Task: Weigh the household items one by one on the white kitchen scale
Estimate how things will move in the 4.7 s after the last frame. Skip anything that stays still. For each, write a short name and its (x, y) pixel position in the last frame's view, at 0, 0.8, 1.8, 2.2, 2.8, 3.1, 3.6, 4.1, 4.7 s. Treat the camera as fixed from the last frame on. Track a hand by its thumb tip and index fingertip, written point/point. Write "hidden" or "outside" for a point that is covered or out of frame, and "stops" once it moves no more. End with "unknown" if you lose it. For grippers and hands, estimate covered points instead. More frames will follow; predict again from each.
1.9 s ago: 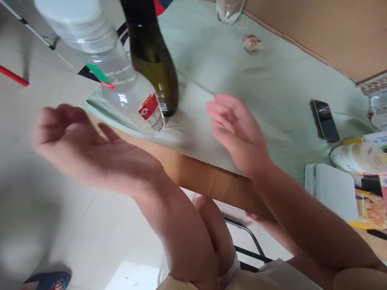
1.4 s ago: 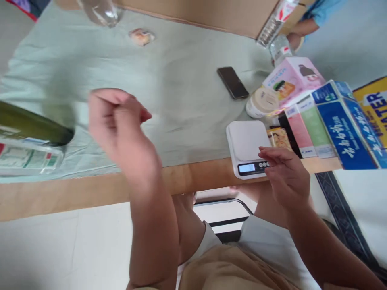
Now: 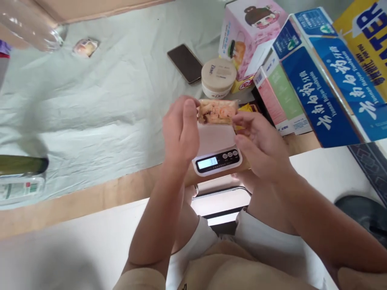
pastry snack in clear wrapper: (217, 112) (202, 130) (176, 149) (178, 150) stops
yellow soap packet: (247, 111) (247, 111) (247, 111) (247, 111) (247, 111) (244, 128) (245, 123) (221, 127) (209, 132)
left hand: (195, 97)/(208, 113) (203, 152)/(191, 125) (164, 143)/(172, 132) (174, 146)/(179, 136) (167, 120)/(167, 124) (180, 121)/(180, 131) (175, 128)/(183, 133) (184, 134)/(186, 137) (196, 142)/(200, 134)
right hand: (233, 139)/(231, 122) (221, 133)/(220, 121) (225, 139)/(222, 125) (262, 129)/(245, 121) (266, 130)/(244, 124) (254, 128)/(240, 130) (249, 132)/(242, 121) (233, 139)/(222, 122) (220, 140)/(211, 128)

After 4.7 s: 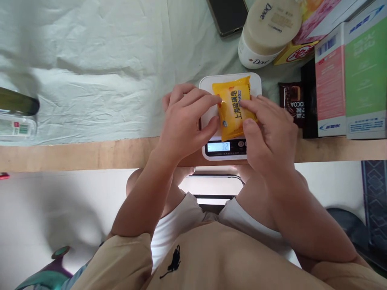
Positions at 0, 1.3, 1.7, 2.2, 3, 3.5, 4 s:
yellow soap packet: (233, 107) (234, 108) (230, 88) (142, 109) (154, 120) (159, 124) (157, 130)
left hand: (211, 117)/(219, 107) (209, 119)/(219, 112) (222, 111)/(216, 98) (153, 114)/(137, 85) (156, 123)/(156, 107) (161, 128)/(166, 116) (188, 122)/(196, 103)
right hand: (246, 120)/(237, 102) (259, 118)/(246, 102) (250, 122)/(232, 102) (232, 129)/(221, 117) (248, 121)/(234, 119) (259, 120)/(245, 122) (258, 124)/(246, 118)

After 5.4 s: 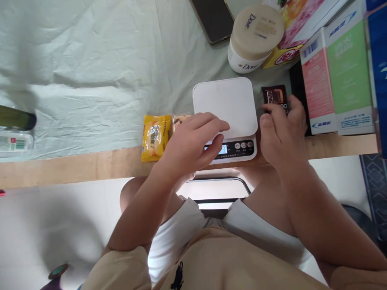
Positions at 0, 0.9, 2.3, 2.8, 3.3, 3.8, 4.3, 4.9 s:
brown cocoa biscuit packet: (276, 100) (222, 117) (221, 121) (214, 120) (135, 108) (149, 136) (152, 139) (153, 137)
left hand: (218, 134)/(227, 134) (208, 128)/(217, 129) (148, 96)/(145, 94) (138, 94)/(140, 97) (142, 110)/(138, 100) (146, 123)/(142, 115) (159, 141)/(158, 119) (161, 148)/(159, 117)
right hand: (263, 118)/(261, 108) (221, 143)/(218, 114) (216, 139)/(225, 114) (220, 140)/(215, 118) (211, 154)/(218, 125) (216, 153)/(228, 123) (216, 152)/(224, 124) (191, 147)/(190, 131)

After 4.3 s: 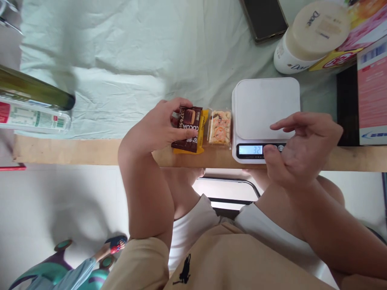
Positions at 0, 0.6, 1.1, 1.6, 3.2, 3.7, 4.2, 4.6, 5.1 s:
blue toothpaste box: hidden hidden hidden hidden hidden hidden outside (291, 94) (297, 90)
left hand: (195, 132)/(193, 110) (199, 139)/(194, 108) (202, 143)/(195, 114) (198, 137)/(187, 104) unknown
right hand: (259, 148)/(285, 119) (227, 141)/(232, 125) (216, 147)/(213, 127) (231, 151)/(243, 117) unknown

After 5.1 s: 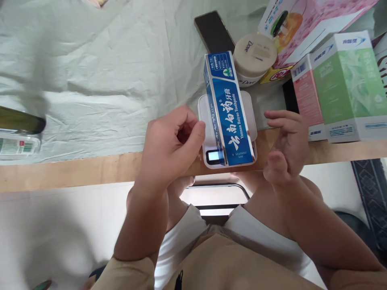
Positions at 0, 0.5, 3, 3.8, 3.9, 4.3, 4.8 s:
blue toothpaste box: (229, 109) (228, 110) (128, 133) (138, 133) stops
left hand: (200, 125)/(192, 140) (207, 143)/(213, 142) (123, 137)/(124, 131) (136, 135)/(134, 141) (137, 134)/(134, 140) (110, 117)/(106, 107) (318, 134)/(319, 133)
right hand: (271, 154)/(265, 122) (234, 162)/(240, 134) (227, 164)/(218, 141) (231, 158)/(222, 139) (230, 157)/(221, 139) (234, 154)/(227, 137) (349, 159)/(354, 139)

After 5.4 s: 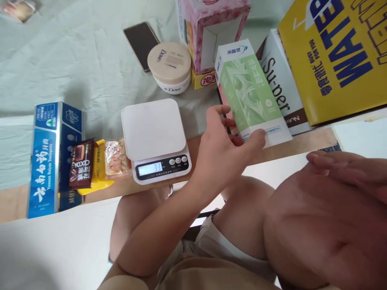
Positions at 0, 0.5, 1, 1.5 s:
green and white box: (250, 95) (239, 113) (104, 127) (117, 127)
left hand: (263, 131)/(233, 116) (240, 146)/(216, 133) (138, 177)/(133, 152) (138, 158)/(143, 154)
right hand: (366, 221)/(353, 187) (293, 192)/(293, 178) (160, 173)/(152, 158) (157, 157)/(145, 148)

